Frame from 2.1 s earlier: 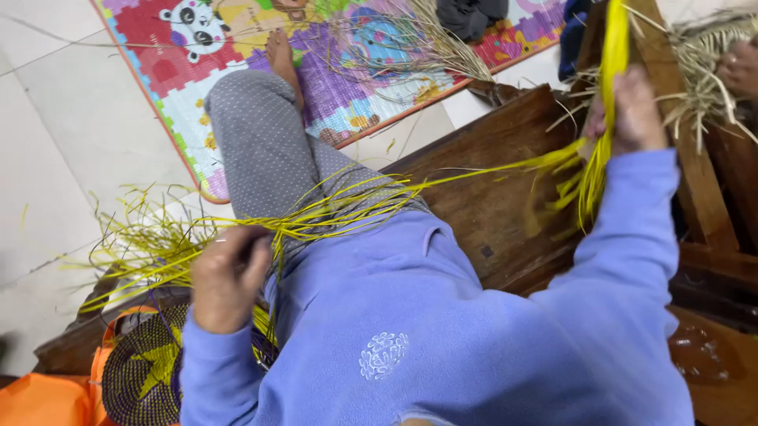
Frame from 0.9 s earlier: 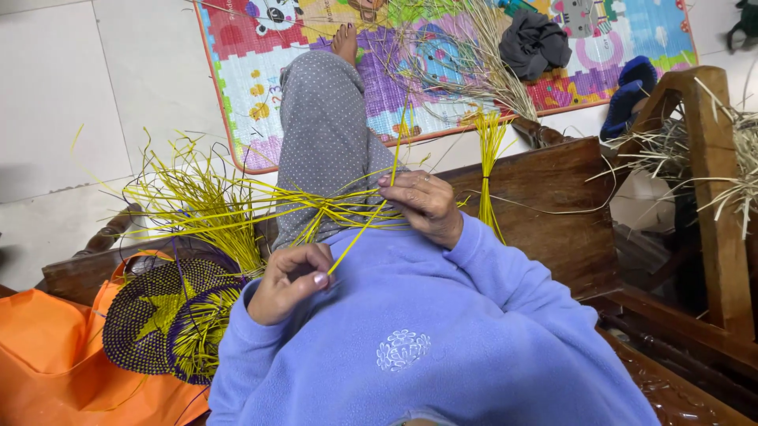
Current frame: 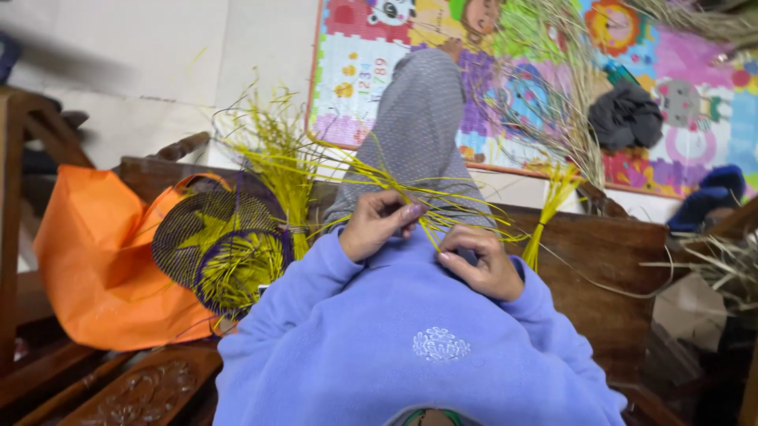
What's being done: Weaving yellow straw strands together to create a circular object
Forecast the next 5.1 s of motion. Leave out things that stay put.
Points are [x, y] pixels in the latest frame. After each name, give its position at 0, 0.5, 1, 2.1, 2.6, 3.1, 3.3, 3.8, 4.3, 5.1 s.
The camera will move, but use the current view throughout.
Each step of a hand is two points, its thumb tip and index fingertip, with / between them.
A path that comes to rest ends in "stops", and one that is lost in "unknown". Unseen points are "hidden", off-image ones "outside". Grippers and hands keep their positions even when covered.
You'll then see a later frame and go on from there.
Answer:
yellow straw weaving with radiating strands: [403, 195] [375, 181] [375, 181] [391, 190] [389, 192] [389, 192] [391, 181] stops
single yellow straw strand: [417, 217] [393, 202] [396, 205] [443, 218] hidden hidden hidden hidden hidden hidden
left hand: [419, 207]/[421, 208] [367, 173]/[372, 173] [366, 174]/[369, 176] [280, 193]/[279, 188] [386, 198]/[384, 195] [387, 197]/[386, 193] [393, 187]/[393, 184] [389, 190]/[385, 186] stops
right hand: [439, 256]/[439, 258] [461, 259]/[461, 259] [479, 257]/[490, 263] [414, 184]/[415, 182] [395, 194]/[398, 192] [393, 193]/[397, 191] [395, 183]/[401, 186] [393, 186]/[397, 184] [399, 191]/[401, 183] [395, 192]/[398, 178]

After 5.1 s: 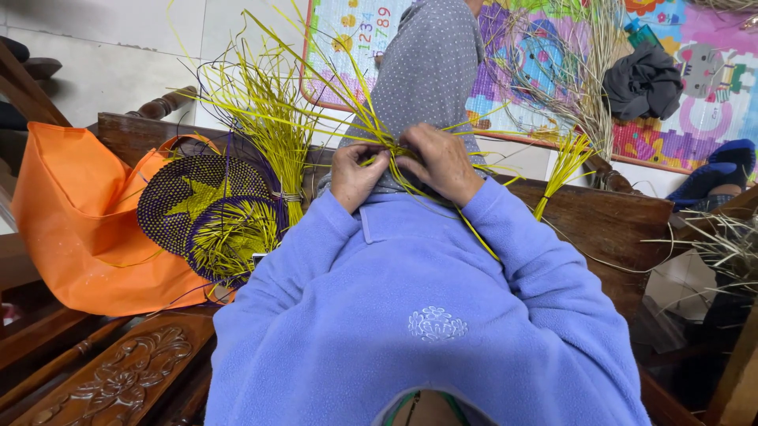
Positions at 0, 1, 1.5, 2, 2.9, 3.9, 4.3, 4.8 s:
right hand: [398, 160]/[401, 145] [391, 149]/[391, 144] [396, 164]/[392, 164] [390, 147]/[394, 144] [394, 161]/[389, 151] [364, 200]/[346, 194] [359, 212]/[344, 200] [387, 168]/[388, 157]

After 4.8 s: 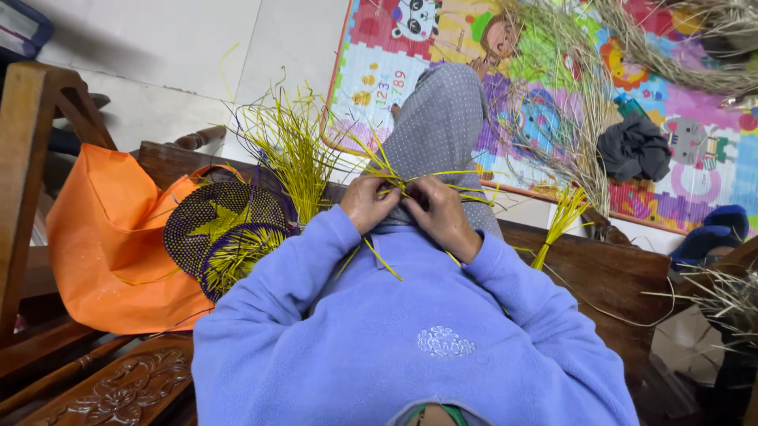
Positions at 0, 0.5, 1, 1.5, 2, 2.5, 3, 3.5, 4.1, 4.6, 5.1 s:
yellow straw weaving with radiating strands: [400, 185] [405, 174] [406, 172] [409, 172] [408, 174] [408, 176] [409, 175] [406, 174] [404, 182] stops
left hand: [402, 191]/[396, 185] [406, 184]/[402, 180] [408, 181]/[405, 180] [403, 182]/[408, 176] [407, 185]/[408, 177] [406, 184]/[405, 178] [406, 183]/[408, 174] [407, 187]/[407, 179] [397, 189]/[398, 184] stops
right hand: [403, 202]/[406, 192] [412, 187]/[409, 183] [411, 174]/[411, 168] [411, 187]/[414, 183] [409, 205]/[412, 203] [417, 194]/[418, 194] [413, 189]/[414, 185] [413, 173]/[412, 172] [414, 199]/[419, 191] [406, 215]/[414, 213] [410, 184]/[409, 182]

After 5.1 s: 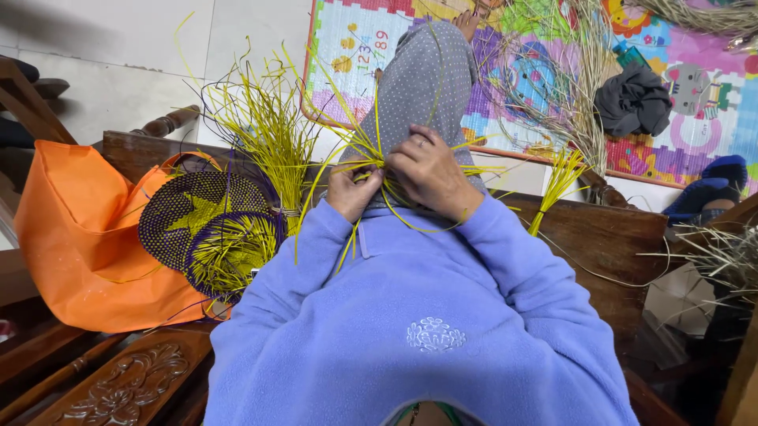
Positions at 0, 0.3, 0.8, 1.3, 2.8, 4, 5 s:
left hand: [383, 171]/[380, 167] [384, 170]/[382, 165] [373, 168]/[374, 162] [374, 170]/[373, 166] [369, 154]/[368, 168] [382, 165]/[382, 161] [394, 159]/[394, 154]
right hand: [390, 165]/[388, 163] [395, 170]/[391, 164] [381, 186]/[392, 178] [388, 166]/[393, 163] [383, 181]/[375, 175] [393, 166]/[394, 165] [397, 169]/[394, 154]

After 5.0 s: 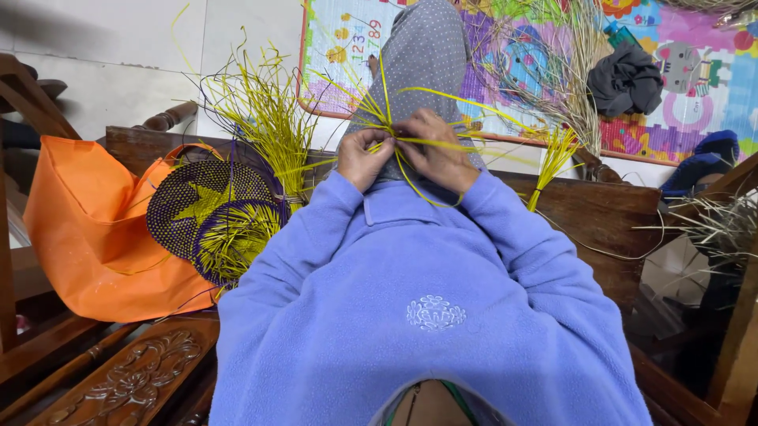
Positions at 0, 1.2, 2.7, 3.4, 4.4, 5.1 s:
left hand: [393, 138]/[393, 134] [390, 149]/[387, 150] [324, 115]/[320, 124] [314, 161]/[317, 173] [400, 141]/[396, 139] [385, 145]/[382, 147]
right hand: [397, 145]/[394, 130] [387, 115]/[389, 117] [426, 149]/[425, 147] [505, 201]/[513, 146] [402, 135]/[403, 129] [557, 161]/[572, 150]

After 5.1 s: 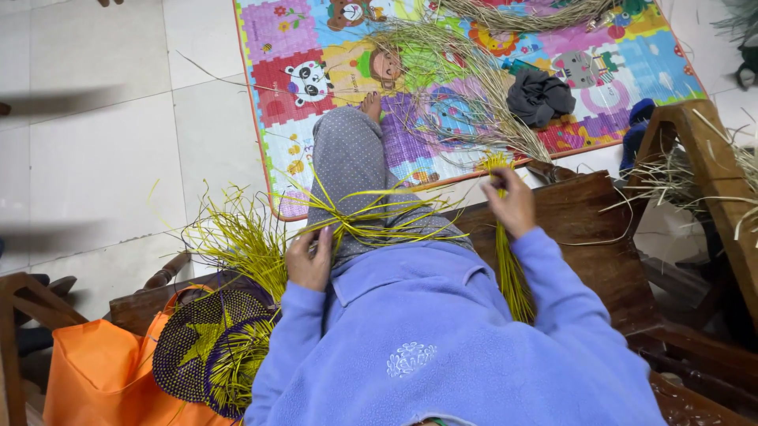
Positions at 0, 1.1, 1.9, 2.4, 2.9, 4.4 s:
small tied bundle of yellow straw: [502, 225] [544, 187] [601, 104] [602, 94] [582, 95] [592, 98]
left hand: [328, 228]/[327, 230] [366, 253]/[370, 249] [452, 216]/[455, 215] [448, 215]/[455, 207] [454, 216]/[459, 219] [434, 235]/[436, 235]
right hand: [483, 186]/[490, 173] [530, 210]/[534, 208] [623, 74]/[610, 114] [621, 70]/[616, 98] [589, 78]/[585, 98] [602, 80]/[588, 87]

